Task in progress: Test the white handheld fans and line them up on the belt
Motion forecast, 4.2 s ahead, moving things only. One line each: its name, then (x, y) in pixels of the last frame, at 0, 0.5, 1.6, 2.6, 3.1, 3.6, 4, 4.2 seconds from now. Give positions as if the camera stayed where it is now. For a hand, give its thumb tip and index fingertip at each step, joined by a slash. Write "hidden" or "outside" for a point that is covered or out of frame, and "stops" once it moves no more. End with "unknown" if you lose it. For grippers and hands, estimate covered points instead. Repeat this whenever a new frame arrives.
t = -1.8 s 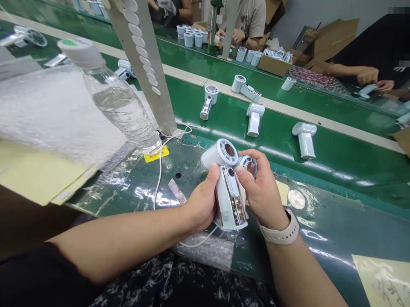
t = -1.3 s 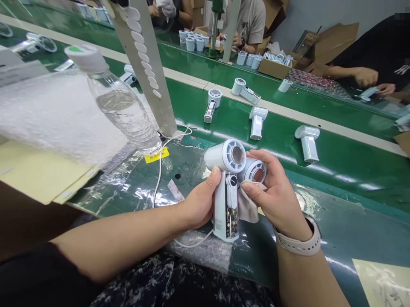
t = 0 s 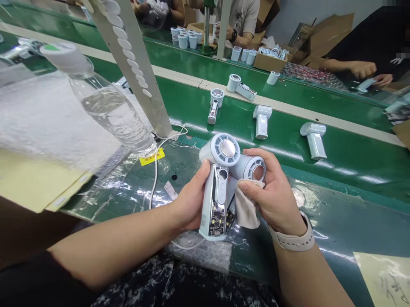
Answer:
white handheld fan: (218, 183) (222, 191) (219, 184) (220, 189) (218, 185) (219, 189) (213, 180) (214, 179)
white handheld fan: (243, 183) (248, 181) (239, 178) (239, 176) (238, 179) (240, 176) (231, 183) (232, 183)
white wiping cloth: (247, 203) (242, 201) (240, 196) (239, 195) (244, 196) (237, 190) (237, 197) (242, 196)
left hand: (210, 156)/(228, 184) (219, 164)/(244, 177) (217, 162)/(242, 170) (216, 166)/(236, 172) (216, 163)/(240, 172) (213, 167)/(233, 173) (210, 160)/(231, 173) (211, 160)/(230, 172)
right hand: (235, 182)/(245, 155) (239, 170)/(246, 157) (232, 168)/(235, 155) (229, 169)/(233, 156) (231, 176)/(234, 155) (233, 161)/(235, 156) (232, 173)/(236, 153) (233, 175)/(236, 153)

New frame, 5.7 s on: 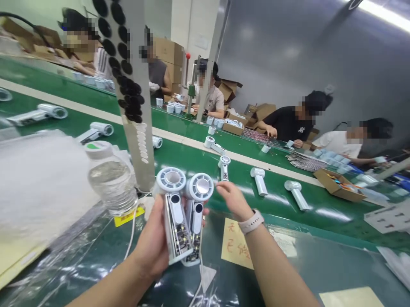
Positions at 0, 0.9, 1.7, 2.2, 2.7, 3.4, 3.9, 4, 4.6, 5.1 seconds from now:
white handheld fan: (174, 213) (206, 232) (201, 236) (186, 217) (201, 208) (202, 211) (202, 212) (203, 212) (205, 214) (208, 216)
white handheld fan: (197, 217) (223, 235) (231, 243) (205, 218) (233, 225) (236, 220) (235, 226) (234, 227) (238, 226) (238, 227)
white handheld fan: (259, 181) (267, 184) (156, 221) stops
white handheld fan: (297, 194) (278, 184) (176, 202) stops
white handheld fan: (224, 168) (224, 168) (230, 169) (223, 211) stops
left hand: (168, 195)/(196, 194) (206, 209)/(222, 229) (198, 215)/(215, 240) (186, 203)/(199, 215) (199, 204)/(207, 203) (213, 230)/(209, 210) (213, 231)/(211, 211) (214, 231)/(211, 212) (216, 227)/(211, 219) (219, 227)/(216, 223)
right hand: (218, 185)/(220, 188) (266, 189)/(269, 191) (225, 186)/(224, 180) (225, 234)/(221, 223) (231, 238)/(225, 221) (231, 231)/(230, 215) (231, 238)/(227, 224) (230, 238)/(227, 223) (236, 232)/(231, 225) (234, 232)/(231, 221)

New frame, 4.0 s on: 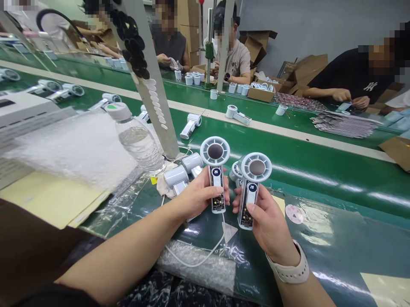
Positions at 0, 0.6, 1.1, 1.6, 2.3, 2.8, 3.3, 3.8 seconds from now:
white handheld fan: (217, 173) (219, 176) (222, 178) (201, 225) (237, 252) (229, 257) (240, 248) (250, 257)
white handheld fan: (250, 190) (255, 190) (255, 191) (267, 241) (273, 269) (277, 280) (286, 270) (283, 267)
left hand: (226, 190)/(225, 175) (229, 187)/(226, 182) (233, 187)/(231, 185) (223, 247)/(216, 233) (243, 257)/(235, 226) (238, 254)/(246, 252) (242, 251)/(245, 230) (255, 265)/(247, 239)
right hand: (245, 200)/(243, 187) (252, 195)/(248, 189) (250, 195)/(247, 185) (246, 256)/(242, 250) (290, 259)/(261, 250) (290, 258)/(268, 267) (300, 254)/(275, 257) (295, 248)/(278, 234)

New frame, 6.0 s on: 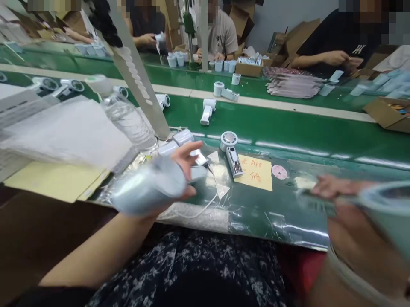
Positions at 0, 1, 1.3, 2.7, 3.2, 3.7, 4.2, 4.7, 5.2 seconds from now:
white handheld fan: (154, 186) (227, 179) (234, 181) outside (378, 152) hidden hidden hidden hidden
white handheld fan: hidden (256, 191) (248, 182) outside (389, 143) hidden hidden hidden hidden
white handheld fan: (231, 153) (231, 153) (231, 153) (231, 153) (211, 109) (189, 113) (155, 105) (126, 99) (129, 91)
white handheld fan: (208, 111) (208, 111) (208, 111) (208, 111) (211, 78) hidden (162, 96) (149, 94) (180, 109)
white charging cable: (193, 216) (193, 216) (193, 216) (193, 216) (193, 216) (193, 216) (188, 222) (192, 228) (185, 214)
left hand: (201, 179)/(190, 170) (242, 161)/(234, 155) (246, 158)/(242, 156) (229, 169)/(233, 147) (213, 134)/(207, 122) (205, 125)/(204, 124) (163, 113)/(201, 123) (145, 103)/(190, 121) (145, 103)/(187, 127)
right hand: (349, 202)/(345, 204) (260, 177)/(249, 174) (247, 179)/(243, 166) (383, 158)/(388, 150) (221, 133)/(223, 127) (221, 123)/(219, 122) (211, 160)/(210, 159) (202, 182)/(201, 183) (190, 165)/(191, 176)

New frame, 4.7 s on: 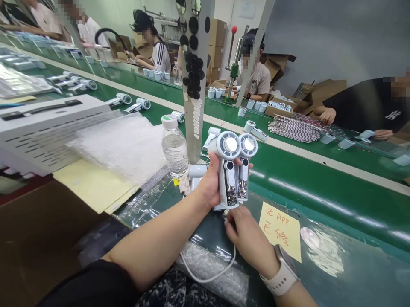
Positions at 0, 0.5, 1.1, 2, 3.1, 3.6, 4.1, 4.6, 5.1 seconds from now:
white handheld fan: (228, 169) (237, 169) (240, 171) (241, 172) (238, 171) (274, 233) (238, 212) (263, 216) (269, 212)
white handheld fan: (245, 165) (252, 167) (258, 169) (259, 169) (251, 166) (256, 223) hidden (311, 222) (328, 213)
white wiping cloth: (184, 184) (184, 184) (184, 184) (184, 184) (184, 184) (186, 185) (226, 193) (286, 204) (295, 193)
white charging cable: (208, 281) (213, 267) (215, 267) (218, 262) (216, 270) (210, 262) stops
left hand: (211, 148)/(239, 166) (215, 150)/(236, 172) (221, 158)/(239, 176) (213, 156)/(237, 176) (214, 154)/(236, 170) (238, 250)/(259, 260) (224, 182)/(253, 227) (253, 194)/(264, 226) (253, 186)/(265, 222)
right hand: (228, 223)/(227, 225) (230, 210)/(225, 220) (240, 205)/(233, 220) (246, 203)/(242, 220) (242, 210)/(241, 226) (190, 194)/(190, 189) (266, 175)/(260, 175) (286, 199)/(281, 177) (299, 185)/(280, 185)

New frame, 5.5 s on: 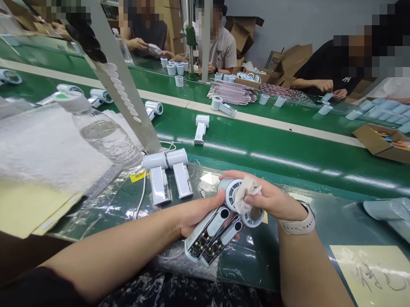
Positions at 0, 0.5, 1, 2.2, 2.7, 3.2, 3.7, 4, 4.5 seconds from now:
white handheld fan: (218, 217) (219, 214) (210, 179) (210, 168) (211, 167) (213, 169) (212, 181) (209, 174) (212, 186)
white handheld fan: (234, 230) (232, 224) (248, 177) (243, 176) (242, 178) (244, 177) (240, 182) (228, 183) (230, 200)
white wiping cloth: (247, 193) (252, 167) hidden (227, 186) (227, 186) (227, 186) (238, 186) (243, 186) (256, 178)
left hand: (220, 187)/(229, 224) (219, 187)/(229, 216) (216, 190)/(221, 174) (220, 188)/(217, 169) (220, 177)/(215, 170) (222, 180)/(219, 174) (205, 167)/(223, 183) (196, 153)/(215, 175) (203, 163)/(225, 192)
right hand: (236, 200)/(221, 177) (251, 160)/(234, 165) (230, 208)/(229, 181) (234, 190)/(234, 181) (237, 182)/(235, 183) (238, 180)/(236, 180) (238, 181)/(230, 173) (244, 176)/(244, 176) (252, 185)/(254, 162)

